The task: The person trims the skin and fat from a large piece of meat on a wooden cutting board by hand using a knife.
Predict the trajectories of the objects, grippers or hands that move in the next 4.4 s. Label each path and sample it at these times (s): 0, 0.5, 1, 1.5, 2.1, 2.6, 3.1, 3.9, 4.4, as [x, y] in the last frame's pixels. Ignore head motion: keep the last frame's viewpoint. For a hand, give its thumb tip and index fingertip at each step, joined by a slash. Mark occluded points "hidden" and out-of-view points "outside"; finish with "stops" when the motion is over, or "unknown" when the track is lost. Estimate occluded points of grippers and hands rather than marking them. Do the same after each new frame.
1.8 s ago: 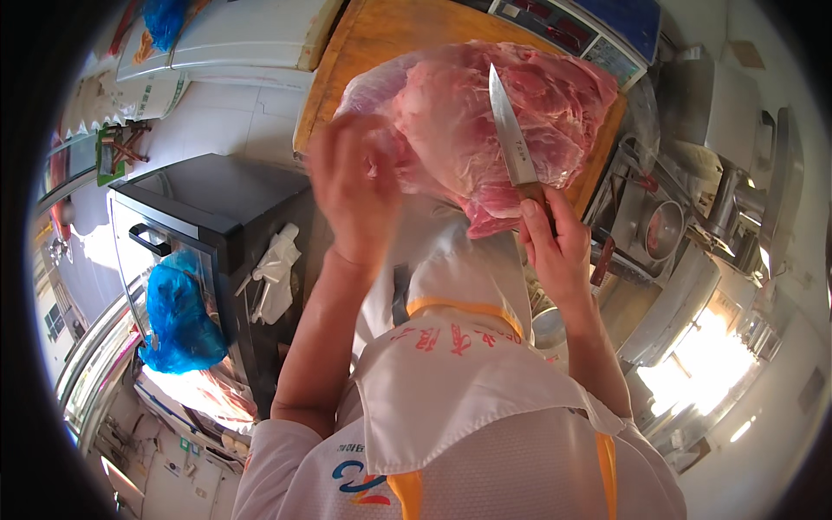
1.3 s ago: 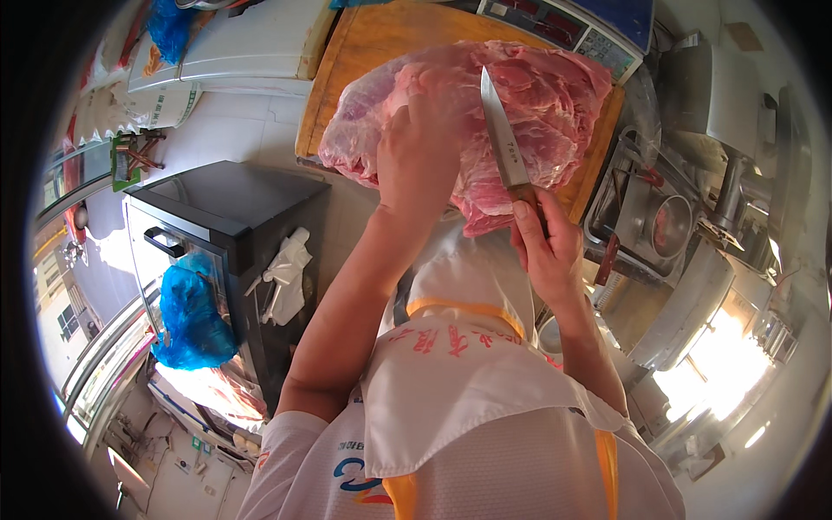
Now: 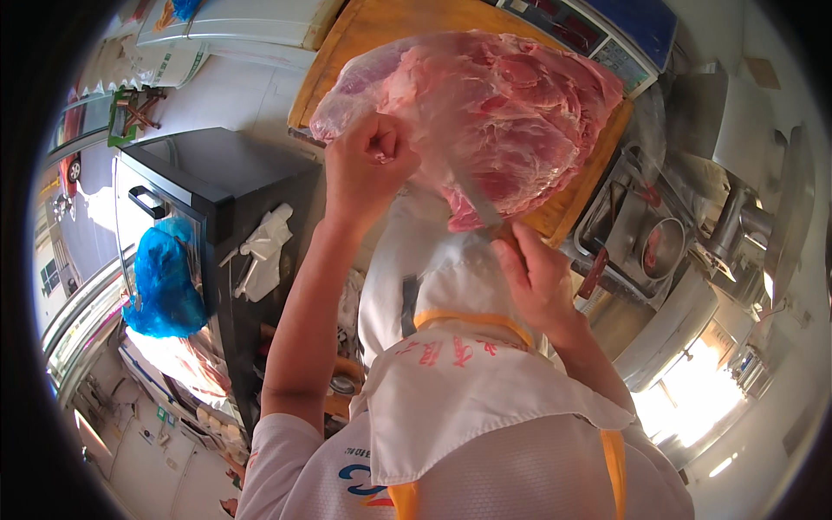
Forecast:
knife with wooden handle: [478, 204] [501, 207] [514, 175] [501, 164] [447, 156] [461, 173] [491, 212] [495, 200] [472, 188]
large piece of raw meat: [476, 118] [474, 119] [476, 119] [477, 117] [474, 115] [464, 115] [454, 115] [457, 113] [467, 112]
left hand: [400, 148]/[385, 151] [400, 156]/[395, 142] [425, 113]/[400, 115] [440, 91]/[408, 88] [388, 103]/[383, 128] [375, 101]/[376, 128] [366, 103]/[365, 128] [361, 99]/[359, 122] [356, 99]/[354, 120]
right hand: [502, 238]/[502, 228] [515, 252]/[520, 246] [525, 224]/[521, 223] [512, 212]/[508, 211] [465, 198]/[465, 194] [483, 209]/[490, 201] [520, 245]/[531, 238] [517, 228]/[528, 216] [496, 223]/[508, 214]

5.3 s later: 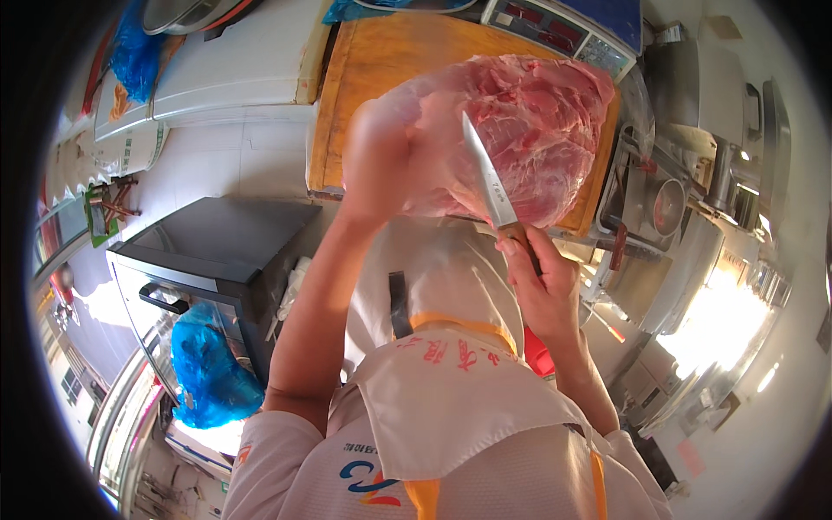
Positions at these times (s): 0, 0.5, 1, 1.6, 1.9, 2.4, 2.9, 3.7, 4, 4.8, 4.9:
knife with wooden handle: [499, 199] [492, 202] [478, 224] [491, 240] [504, 224] [524, 242] [532, 253] [522, 245] [538, 225] [496, 110] [498, 93]
large piece of raw meat: [489, 139] [488, 139] [485, 138] [483, 137] [485, 138] [485, 140] [491, 142] [490, 141] [483, 142] [460, 147] [458, 145]
left hand: [431, 142]/[428, 148] [439, 151]/[435, 146] [428, 150]/[434, 149] [424, 150]/[424, 152] [420, 150]/[420, 151] [411, 151]/[411, 150] [408, 149]/[407, 148] [407, 147]/[405, 143] [417, 150]/[414, 148] [428, 158]/[420, 165] [425, 158]/[417, 167]
right hand: [508, 246]/[507, 237] [501, 252]/[502, 243] [485, 262]/[491, 256] [506, 281]/[513, 269] [527, 263]/[532, 242] [549, 277]/[556, 256] [561, 286]/[569, 275] [549, 280]/[554, 266] [570, 269]/[578, 248] [544, 113]/[533, 85] [546, 94]/[534, 69]

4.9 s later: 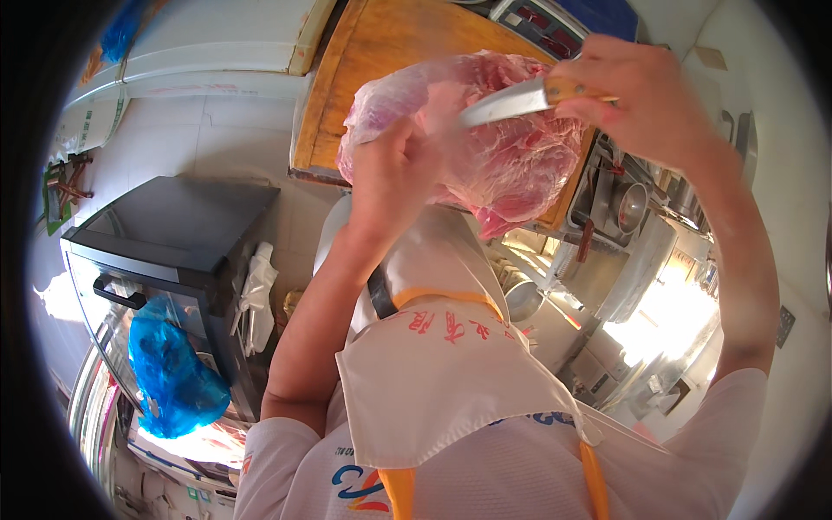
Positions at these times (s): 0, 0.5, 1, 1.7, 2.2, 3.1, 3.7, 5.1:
knife with wooden handle: [529, 97] [523, 103] [526, 105] [519, 40] [502, 81] [553, 121] [531, 151] [430, 139]
large piece of raw meat: [468, 138] [463, 136] [461, 137] [468, 141] [462, 139] [485, 134] [493, 128] [494, 129]
left hand: [432, 147]/[423, 155] [426, 151]/[420, 155] [420, 154]/[415, 160] [420, 163]/[416, 162] [421, 163]/[417, 164] [435, 109]/[438, 91] [415, 102]/[410, 98] [433, 97]/[426, 103]
right hand: [575, 108]/[568, 83] [568, 112]/[551, 79] [578, 117]/[559, 79] [563, 62]/[567, 48] [536, 85]/[538, 61] [572, 147]/[571, 141] [549, 183]/[524, 203] [397, 189]/[426, 164]

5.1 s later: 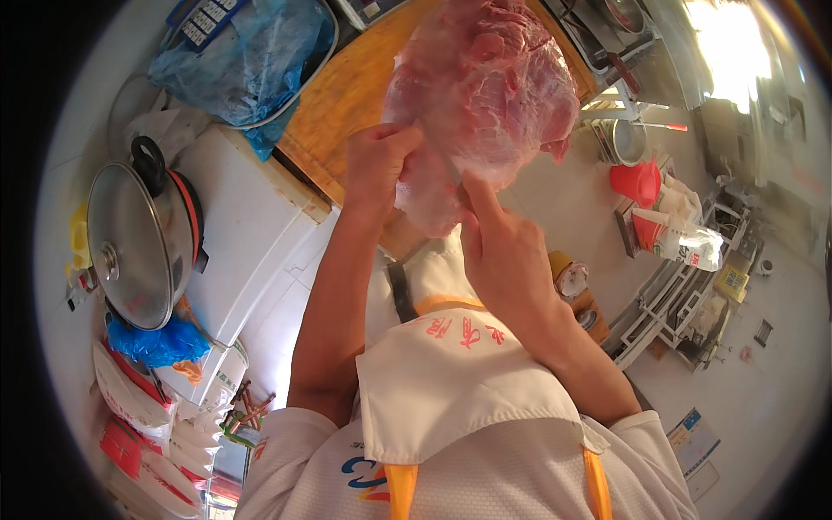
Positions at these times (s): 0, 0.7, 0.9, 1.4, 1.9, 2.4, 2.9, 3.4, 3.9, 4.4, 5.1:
knife with wooden handle: [454, 175] [493, 148] [498, 142] [504, 215] [479, 193] [454, 172] [463, 174] [425, 149] [482, 162] [523, 178] [527, 154]
large piece of raw meat: [476, 101] [474, 98] [476, 92] [476, 101] [475, 105] [473, 112] [465, 109] [461, 113] [452, 116] [457, 104] [466, 87]
left hand: [415, 135]/[417, 143] [411, 130]/[405, 129] [422, 129]/[414, 126] [416, 134]/[413, 146] [415, 135]/[413, 144] [409, 141]/[405, 151] [405, 152]/[403, 161] [405, 161]/[406, 166] [405, 174]/[407, 180] [404, 165]/[408, 163] [437, 124]/[435, 118]
right hand: [474, 228]/[471, 193] [510, 217]/[517, 178] [517, 220]/[525, 182] [497, 228]/[497, 193] [481, 214]/[478, 190] [484, 210]/[472, 179] [494, 200]/[481, 174] [480, 175]/[466, 154] [516, 184]/[490, 150] [537, 203]/[524, 163] [548, 208]/[552, 170]

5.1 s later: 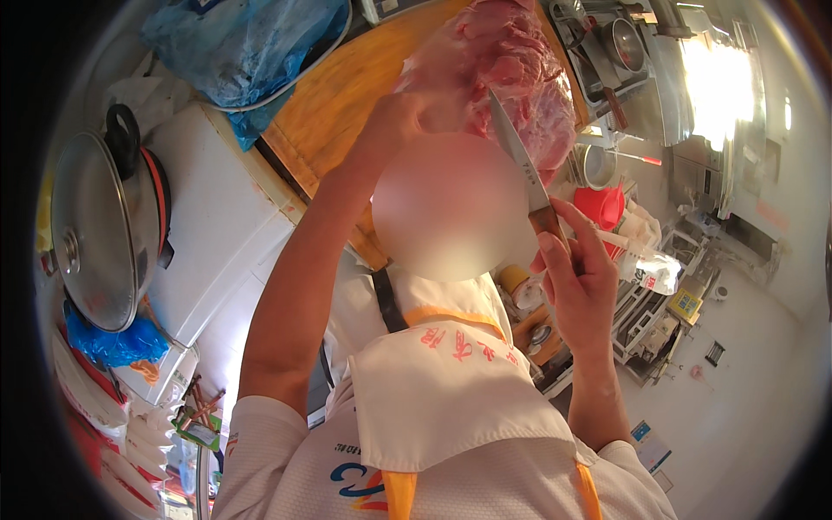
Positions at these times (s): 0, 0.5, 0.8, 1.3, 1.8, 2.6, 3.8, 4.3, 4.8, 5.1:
knife with wooden handle: [532, 186] [515, 211] [508, 236] [456, 181] [454, 190] [466, 208] [456, 202] [442, 195] [447, 228] [447, 215]
large piece of raw meat: [478, 107] [479, 111] [479, 111] [477, 124] [472, 127] stops
left hand: [441, 139]/[440, 132] [428, 141]/[426, 137] [427, 139]/[423, 136] [425, 138]/[417, 136] [400, 148]/[394, 144] [426, 149]/[422, 137] [428, 153]/[424, 154] [421, 162]/[412, 162] [417, 167]/[402, 162] [413, 170]/[399, 164]
right hand: [546, 242]/[553, 205] [517, 246]/[517, 206] [494, 253]/[497, 205] [469, 237]/[470, 194] [471, 246]/[470, 202] [490, 263]/[488, 218] [471, 258]/[476, 211] [458, 261]/[460, 210] [462, 290]/[465, 232] [465, 281]/[464, 229]

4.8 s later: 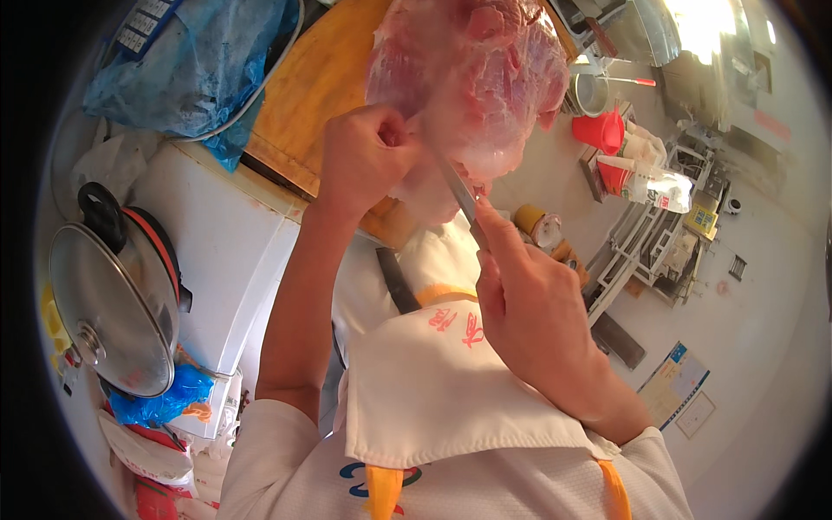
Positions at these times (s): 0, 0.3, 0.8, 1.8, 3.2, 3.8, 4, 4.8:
knife with wooden handle: [464, 199] [461, 186] [530, 206] [602, 64] [573, 65] [567, 74] [563, 70] [539, 108]
large piece of raw meat: [460, 91] [461, 89] [460, 87] [438, 65] [501, 81] [475, 74] [501, 81] [499, 84]
left hand: [416, 139]/[398, 137] [412, 143]/[396, 140] [381, 136]/[381, 129] [314, 124]/[306, 93] [461, 152]/[464, 149] [416, 186]/[410, 190] [482, 144]/[462, 141] [478, 153]/[473, 157]
right hand: [493, 259]/[484, 199] [495, 250]/[483, 197] [551, 244]/[544, 185] [632, 102]/[623, 65] [611, 79]/[589, 65] [606, 86]/[582, 76] [602, 83]/[577, 74] [576, 106]/[559, 97]

